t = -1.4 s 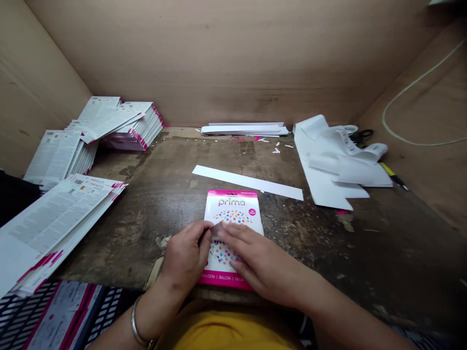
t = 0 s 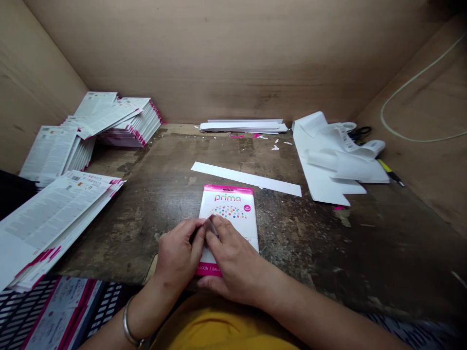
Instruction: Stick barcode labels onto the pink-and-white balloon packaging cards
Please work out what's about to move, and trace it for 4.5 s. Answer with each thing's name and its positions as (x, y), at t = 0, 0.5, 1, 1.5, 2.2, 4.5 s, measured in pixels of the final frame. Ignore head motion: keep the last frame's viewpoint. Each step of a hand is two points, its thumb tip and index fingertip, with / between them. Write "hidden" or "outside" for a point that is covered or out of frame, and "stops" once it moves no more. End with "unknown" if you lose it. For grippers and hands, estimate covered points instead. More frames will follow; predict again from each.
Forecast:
white paper strip: (241, 227) (241, 227) (224, 227) stops
left hand: (205, 229)/(207, 224) (205, 230)/(208, 225) (208, 231)/(210, 228) (209, 235)/(211, 238) (211, 226)/(213, 226) (213, 252)/(219, 235)
right hand: (197, 288)/(202, 230) (192, 289)/(199, 232) (218, 280)/(220, 238) (222, 276)/(220, 237) (221, 274)/(220, 236) unknown

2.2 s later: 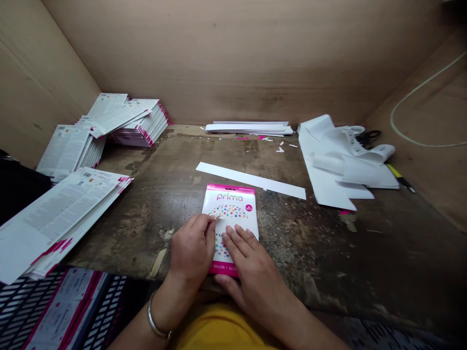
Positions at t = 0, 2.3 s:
left hand: (214, 225)/(216, 225) (215, 250)/(222, 234)

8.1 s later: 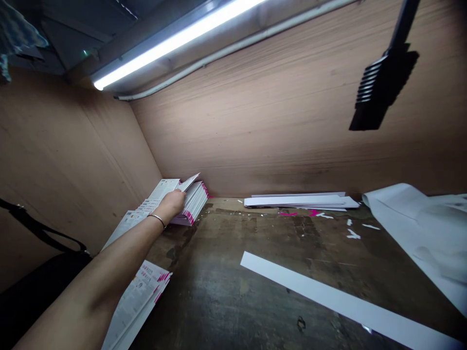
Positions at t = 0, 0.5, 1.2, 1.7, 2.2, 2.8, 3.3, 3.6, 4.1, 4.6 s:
bundle of pink-and-white balloon cards: (179, 192) (181, 186) outside outside outside outside outside outside outside outside
left hand: (188, 202)/(186, 197) (188, 198)/(186, 192) outside outside outside unknown

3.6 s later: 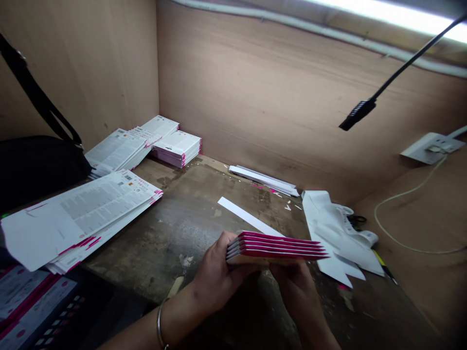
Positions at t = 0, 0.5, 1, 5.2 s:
bundle of pink-and-white balloon cards: (274, 250) (273, 250) (269, 254) (263, 237)
left hand: (258, 266)/(246, 244) (258, 265)/(246, 247) (248, 256)/(243, 238) (259, 184)/(256, 186)
right hand: (271, 262)/(275, 251) (271, 262)/(275, 248) (275, 263)/(270, 251) (264, 245)/(258, 236)

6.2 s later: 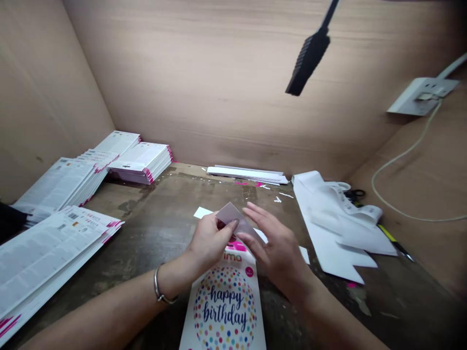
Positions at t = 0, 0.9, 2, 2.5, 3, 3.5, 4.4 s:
bundle of pink-and-white balloon cards: (225, 303) (225, 303) (225, 303) (228, 320) (224, 319) stops
white paper strip: (252, 233) (254, 249) (266, 275) (290, 269) (271, 313) (274, 316) (282, 317)
white paper strip: hidden (248, 229) (250, 215) stops
left hand: (242, 222)/(238, 227) (243, 224)/(242, 225) (235, 261)/(228, 261) (211, 328)/(225, 307) outside/(221, 324) outside/(221, 322) (200, 291)/(193, 268)
right hand: (246, 234)/(244, 211) (249, 226)/(237, 212) (250, 285)/(247, 239) (264, 251)/(264, 259) (231, 278)/(237, 294) (226, 286)/(232, 301) (229, 326)/(218, 304)

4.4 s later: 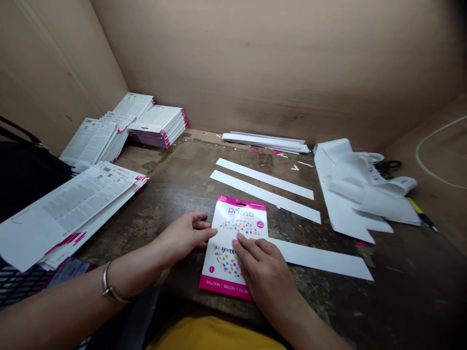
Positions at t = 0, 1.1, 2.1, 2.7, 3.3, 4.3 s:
bundle of pink-and-white balloon cards: (236, 247) (242, 247) (241, 250) (260, 236) (241, 245) (241, 241)
white paper strip: (290, 253) (251, 233) (242, 249) (259, 233) (240, 236) (232, 236)
left hand: (218, 229)/(211, 215) (230, 234)/(218, 216) (229, 243)/(220, 219) (205, 224)/(221, 229) (210, 229)/(213, 230) (219, 233)/(222, 232)
right hand: (242, 256)/(233, 241) (288, 248)/(282, 226) (268, 248)/(257, 231) (281, 241)/(267, 226) (255, 241)/(248, 231) (224, 277)/(228, 239)

